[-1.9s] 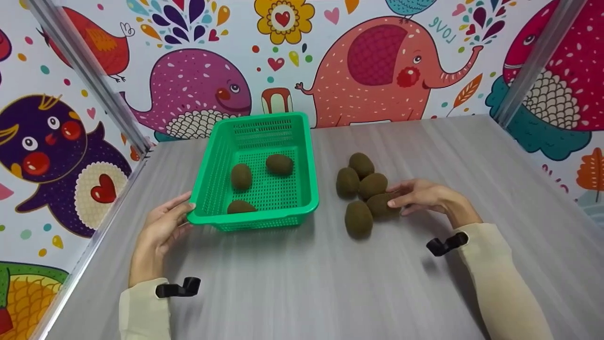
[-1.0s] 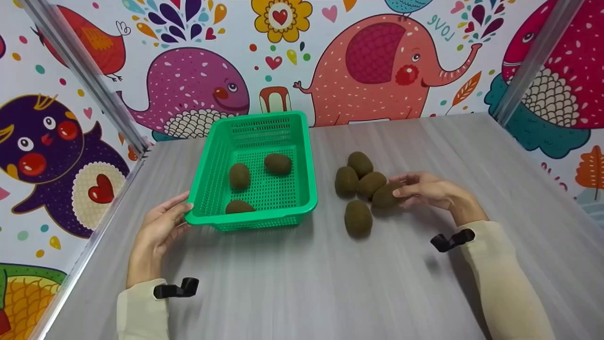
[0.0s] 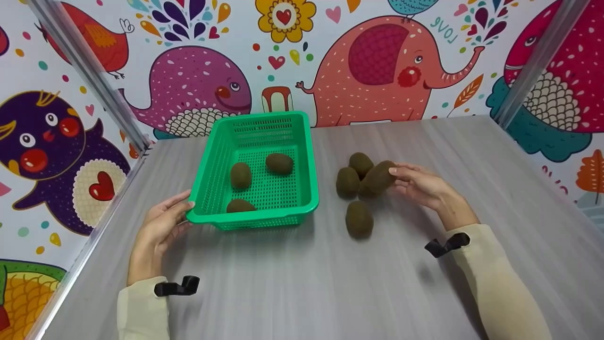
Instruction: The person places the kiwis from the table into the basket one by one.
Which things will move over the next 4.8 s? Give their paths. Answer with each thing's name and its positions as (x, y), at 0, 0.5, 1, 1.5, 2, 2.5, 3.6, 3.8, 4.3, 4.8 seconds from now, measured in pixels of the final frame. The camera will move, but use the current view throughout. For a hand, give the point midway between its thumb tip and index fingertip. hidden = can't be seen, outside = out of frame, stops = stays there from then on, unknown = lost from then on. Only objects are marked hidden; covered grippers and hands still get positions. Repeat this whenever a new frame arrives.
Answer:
brown kiwi: (380, 177) (368, 176) (350, 170) (335, 166) (315, 168) (297, 168) (273, 181) (273, 189) (265, 201) (278, 192)
right hand: (387, 173) (375, 169) (354, 164) (338, 159) (316, 160) (298, 160) (270, 175) (268, 179) (265, 190) (276, 180)

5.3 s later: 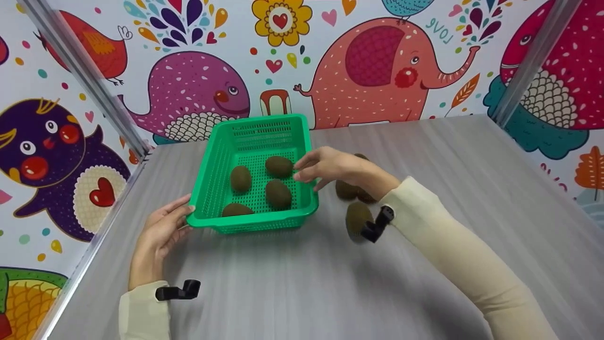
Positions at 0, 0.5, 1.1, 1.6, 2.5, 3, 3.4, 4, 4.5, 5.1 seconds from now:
brown kiwi: (368, 195) (368, 195) (368, 195) (368, 195) (368, 195) (368, 195) (372, 184) (372, 185) (373, 184) (377, 175)
right hand: (294, 178) (319, 180) (351, 174) (378, 159) (382, 179) (382, 182) (375, 185) (374, 186) (371, 183) (371, 173)

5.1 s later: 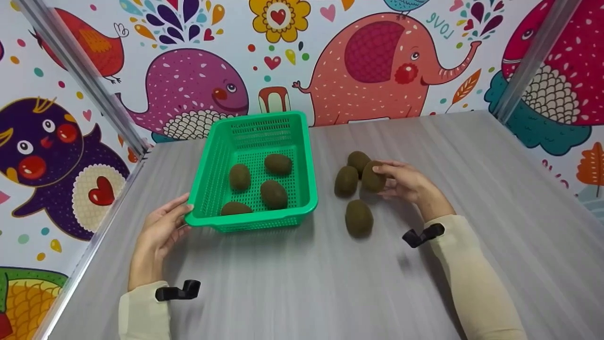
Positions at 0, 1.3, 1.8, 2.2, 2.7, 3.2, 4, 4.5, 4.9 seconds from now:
brown kiwi: (374, 177) (358, 167) (354, 168) (344, 166) (329, 163) (309, 161) (277, 171) (268, 180) (260, 184)
right hand: (371, 171) (360, 164) (355, 165) (347, 161) (330, 159) (309, 157) (275, 167) (262, 176) (259, 179)

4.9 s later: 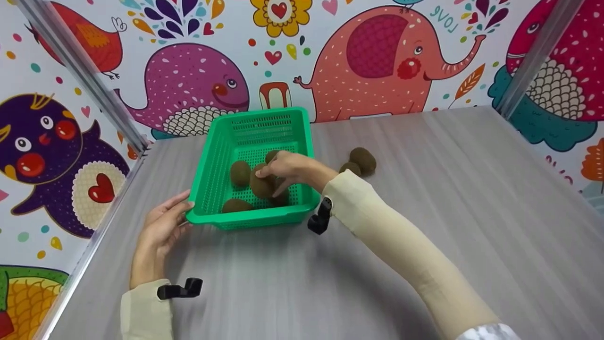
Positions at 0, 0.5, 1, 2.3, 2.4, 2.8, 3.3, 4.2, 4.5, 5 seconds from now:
right hand: (260, 176) (272, 173) (299, 161) (356, 179) (357, 182) (359, 191) (362, 195) (357, 206) (355, 209) (353, 211)

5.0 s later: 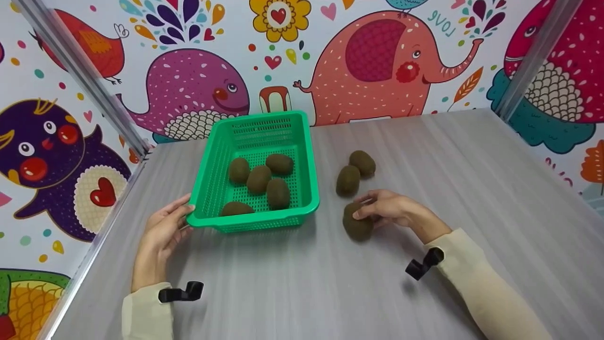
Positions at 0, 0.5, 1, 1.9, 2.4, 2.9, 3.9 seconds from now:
brown kiwi: (357, 221) (355, 214) (352, 205) (347, 193) (336, 183) (321, 177) (299, 168)
right hand: (353, 214) (355, 209) (353, 201) (345, 190) (335, 178) (320, 173) (295, 164)

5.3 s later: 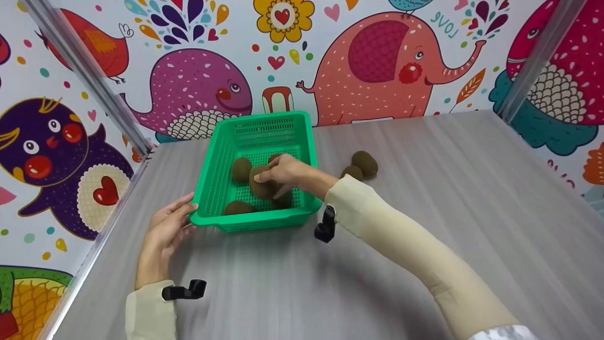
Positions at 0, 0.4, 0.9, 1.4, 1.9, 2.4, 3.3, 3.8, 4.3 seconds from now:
brown kiwi: (263, 182) (259, 180) (235, 194) stops
right hand: (261, 177) (257, 174) (255, 174) (271, 163) (307, 145) (339, 147) (365, 153) (366, 156) (366, 165)

